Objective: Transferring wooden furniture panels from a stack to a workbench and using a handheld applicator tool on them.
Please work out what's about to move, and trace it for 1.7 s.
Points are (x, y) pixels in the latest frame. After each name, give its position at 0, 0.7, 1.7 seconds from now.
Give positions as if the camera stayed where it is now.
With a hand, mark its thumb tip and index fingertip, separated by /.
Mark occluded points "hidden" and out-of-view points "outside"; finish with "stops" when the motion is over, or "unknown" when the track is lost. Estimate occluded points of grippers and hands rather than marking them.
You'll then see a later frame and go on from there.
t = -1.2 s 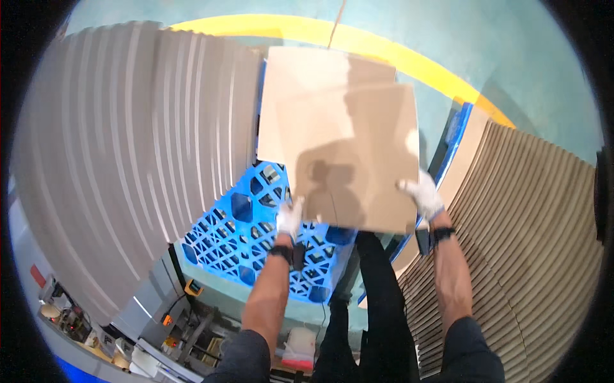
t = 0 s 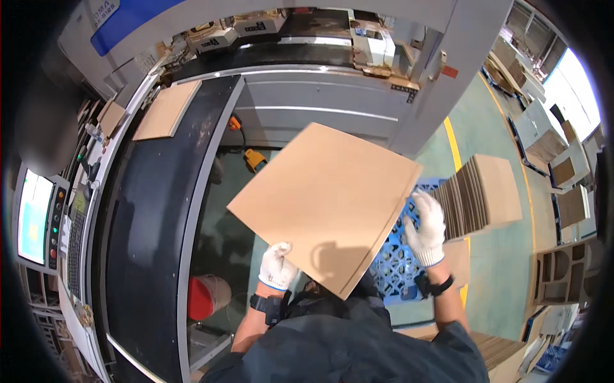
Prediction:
tan grooved wooden panel: (324, 204) (297, 136) (243, 88)
tan grooved wooden panel with drilled holes: (168, 110) (168, 110) (161, 125)
left hand: (289, 245)/(293, 227) (210, 170)/(205, 162) (180, 170)/(167, 162)
right hand: (407, 218)/(408, 200) (343, 154)/(338, 148) (272, 85)/(270, 86)

